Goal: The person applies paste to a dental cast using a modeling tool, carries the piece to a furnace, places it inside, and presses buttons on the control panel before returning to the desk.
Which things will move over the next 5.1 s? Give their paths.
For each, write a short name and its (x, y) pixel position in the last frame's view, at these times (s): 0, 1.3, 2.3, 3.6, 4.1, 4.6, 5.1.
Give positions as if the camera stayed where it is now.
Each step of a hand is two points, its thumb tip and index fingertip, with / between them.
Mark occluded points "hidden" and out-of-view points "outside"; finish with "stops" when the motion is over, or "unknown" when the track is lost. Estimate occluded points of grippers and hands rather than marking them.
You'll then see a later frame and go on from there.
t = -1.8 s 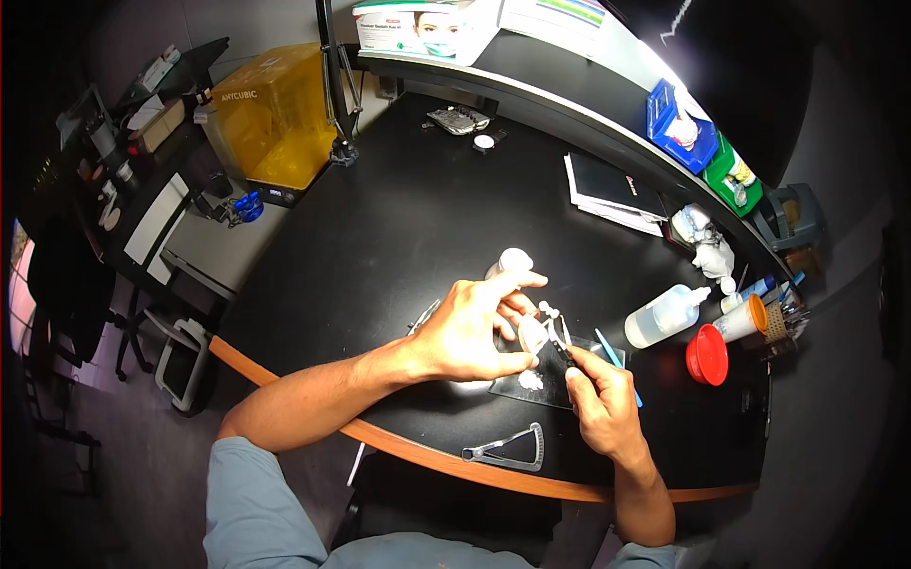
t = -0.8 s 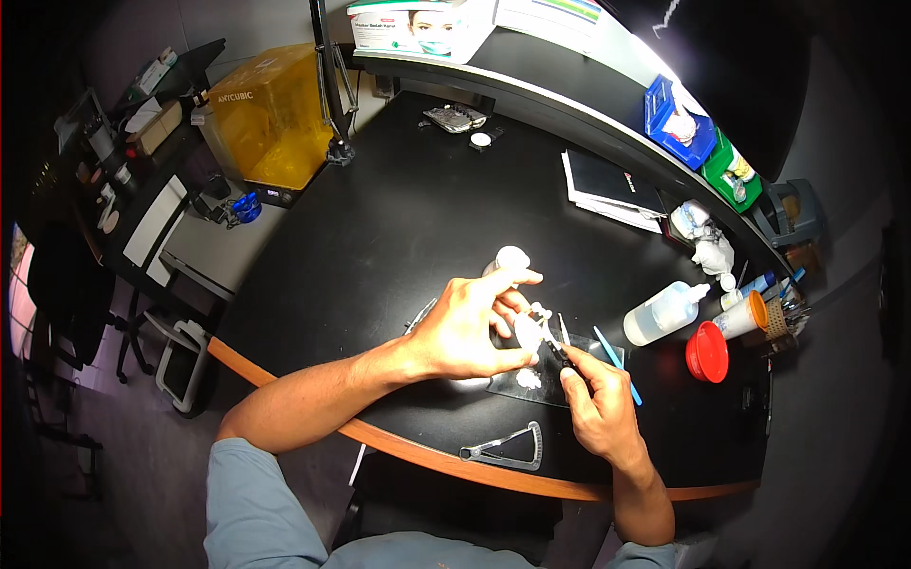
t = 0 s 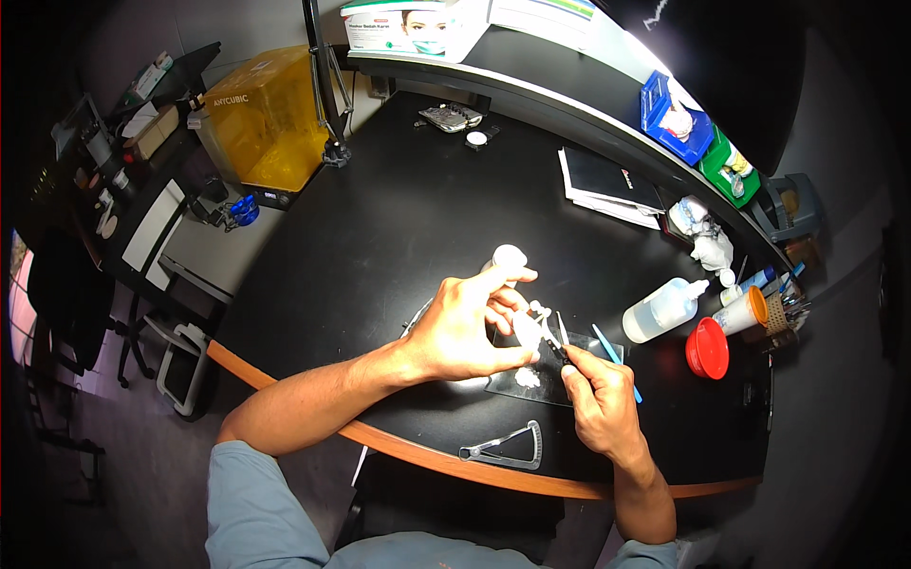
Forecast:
white dental cast: (528, 329) (512, 325) (524, 333) (523, 324) (521, 333) (518, 344) (511, 345)
white modeling tool: (562, 330) (562, 330) (584, 363) (554, 420) (556, 423) (581, 419) (556, 417)
black brush with white tip: (561, 354) (630, 429) hidden (628, 433) stops
left hand: (530, 353)/(530, 276) (505, 347)/(525, 279) (504, 345)/(531, 286) (507, 348)/(527, 271) (506, 359)/(530, 281) (495, 377)/(530, 291) (492, 375)/(526, 292)
right hand: (566, 369)/(561, 350) (626, 442)/(632, 423) (587, 387)/(580, 378) (550, 429)/(552, 422) (551, 428)/(551, 420) (565, 431)/(577, 424) (540, 420)/(552, 408)

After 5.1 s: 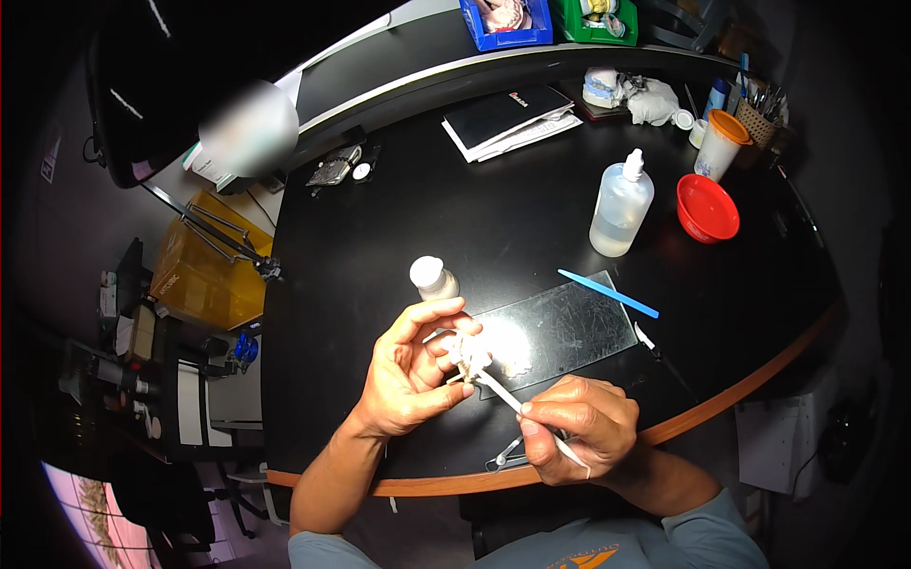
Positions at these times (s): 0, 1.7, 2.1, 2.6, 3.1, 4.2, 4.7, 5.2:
white modeling tool: (527, 415) (530, 414) (532, 417) (536, 414) (535, 414) (553, 394) (546, 405) (542, 410)
left hand: (467, 391)/(451, 297) (469, 390)/(459, 298) (471, 388)/(459, 298) (467, 393)/(459, 296) (468, 395)/(459, 299) (478, 389)/(464, 295) (488, 383)/(463, 294) (475, 370)/(452, 288)
right hand: (522, 420)/(525, 405) (527, 414)/(530, 403) (532, 420)/(533, 409) (527, 418)/(533, 406) (525, 417)/(533, 409) (559, 403)/(565, 394) (562, 399)/(562, 394) (557, 404)/(556, 402)

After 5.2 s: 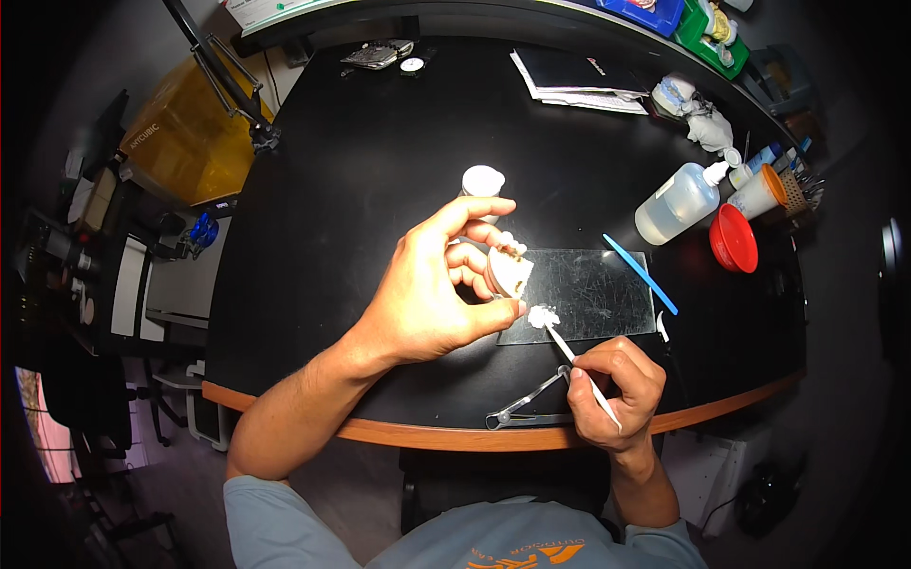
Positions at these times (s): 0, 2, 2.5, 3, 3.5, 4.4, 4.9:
white dental cast: (508, 272) (530, 307) (529, 307) (530, 308) stops
left hand: (511, 309)/(511, 210) (515, 341)/(540, 257) (516, 342)/(538, 257) (517, 340)/(540, 259) (517, 340)/(538, 258) stops

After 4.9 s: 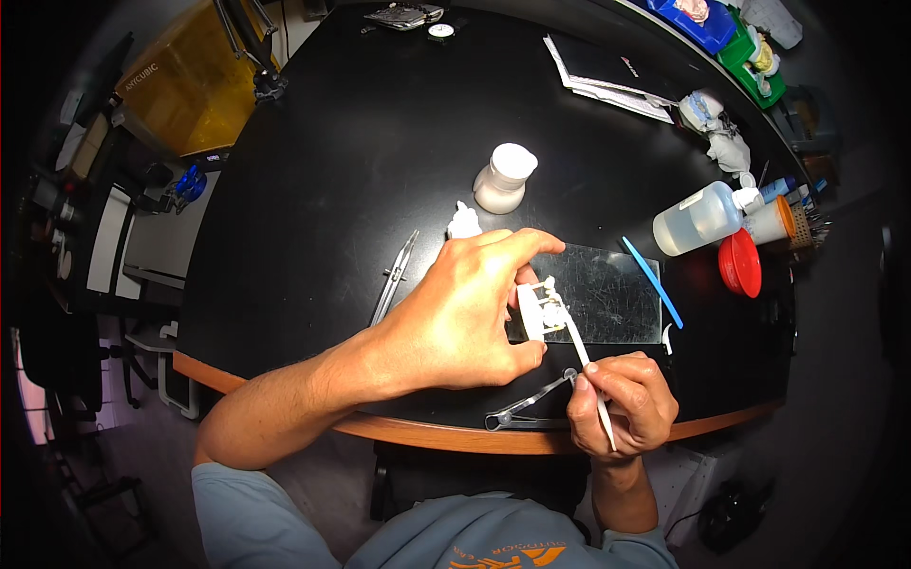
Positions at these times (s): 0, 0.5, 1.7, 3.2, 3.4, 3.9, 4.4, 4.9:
white dental cast: (541, 309) (541, 309) (542, 310) (547, 302) (545, 276) (548, 264) (560, 300) (559, 304)
white modeling tool: (588, 370) (587, 371) (592, 369) (609, 372) (595, 375) (589, 378) (619, 380) (607, 379)
left hand: (532, 340)/(555, 249) (532, 342)/(557, 252) (533, 341)/(558, 252) (530, 318)/(544, 244) (538, 302)/(541, 218) (545, 301)/(546, 204) (542, 308)/(551, 232) (543, 315)/(553, 237)
right hand: (577, 375)/(588, 365) (574, 374)/(585, 364) (582, 375)/(592, 366) (608, 377)/(612, 364) (592, 372)/(593, 360) (590, 374)/(590, 362) (604, 393)/(623, 385) (586, 393)/(609, 383)

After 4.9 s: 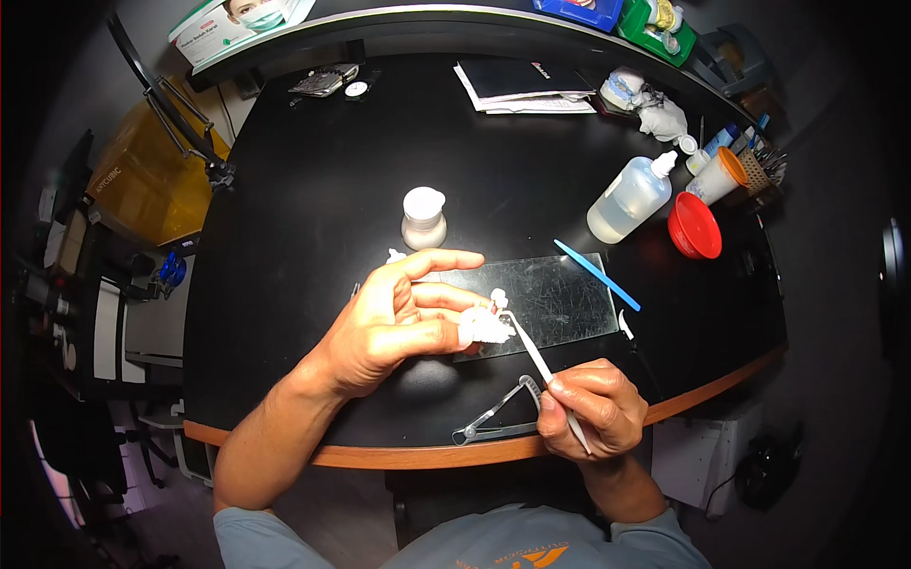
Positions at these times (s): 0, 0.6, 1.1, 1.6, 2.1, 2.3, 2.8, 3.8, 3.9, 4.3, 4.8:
white dental cast: (485, 321) (484, 322) (485, 322) (473, 307) (470, 294) (473, 298) (488, 324) (490, 327) (490, 326) hidden hidden
left hand: (462, 336)/(474, 261) (461, 339)/(474, 259) (463, 339)/(475, 258) (456, 328)/(464, 248) (457, 327)/(457, 235) (461, 336)/(460, 239) (460, 341)/(480, 263) stops
right hand: (533, 396)/(550, 383) (530, 394)/(547, 381) (536, 391)/(551, 380) (551, 382)/(556, 374) (533, 379)/(535, 375) (543, 378)/(545, 373) (537, 398)/(556, 386) stops

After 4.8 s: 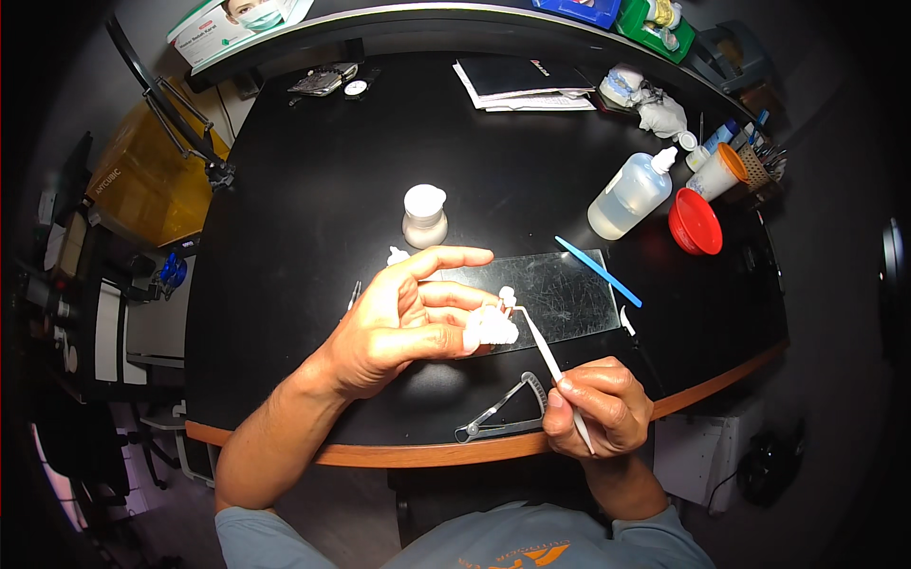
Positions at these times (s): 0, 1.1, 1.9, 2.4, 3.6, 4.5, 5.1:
white dental cast: hidden (478, 305) (465, 296) (466, 301) (494, 331) (499, 331) (502, 331)
white modeling tool: (558, 377) (555, 376) (551, 376) (552, 375) (548, 384) (550, 382) (585, 364)
right hand: (542, 390)/(561, 382) (552, 380)/(555, 374) (546, 373)/(548, 369) (551, 374)/(553, 369) (542, 395)/(552, 389) (540, 392)/(551, 388) (576, 377)/(586, 369)

